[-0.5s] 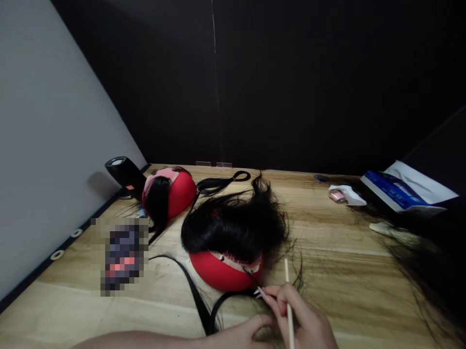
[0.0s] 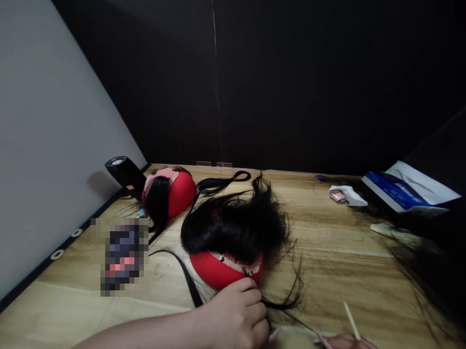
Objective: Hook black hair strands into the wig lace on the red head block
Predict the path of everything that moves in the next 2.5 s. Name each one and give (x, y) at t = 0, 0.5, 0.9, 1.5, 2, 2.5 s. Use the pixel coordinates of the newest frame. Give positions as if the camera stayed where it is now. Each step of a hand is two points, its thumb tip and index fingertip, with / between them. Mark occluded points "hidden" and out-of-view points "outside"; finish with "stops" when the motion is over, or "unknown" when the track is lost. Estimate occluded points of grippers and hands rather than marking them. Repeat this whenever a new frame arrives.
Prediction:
wooden-handled ventilating hook: (328, 307) (380, 304) (278, 295) (274, 295) (280, 274) (275, 218)
thin strand of black hair: (293, 317) (246, 278) stops
left hand: (279, 328)/(257, 328) (282, 341)/(259, 334) (281, 339)/(265, 332) (282, 342)/(265, 331) (281, 340)/(256, 334) (277, 333)/(255, 333)

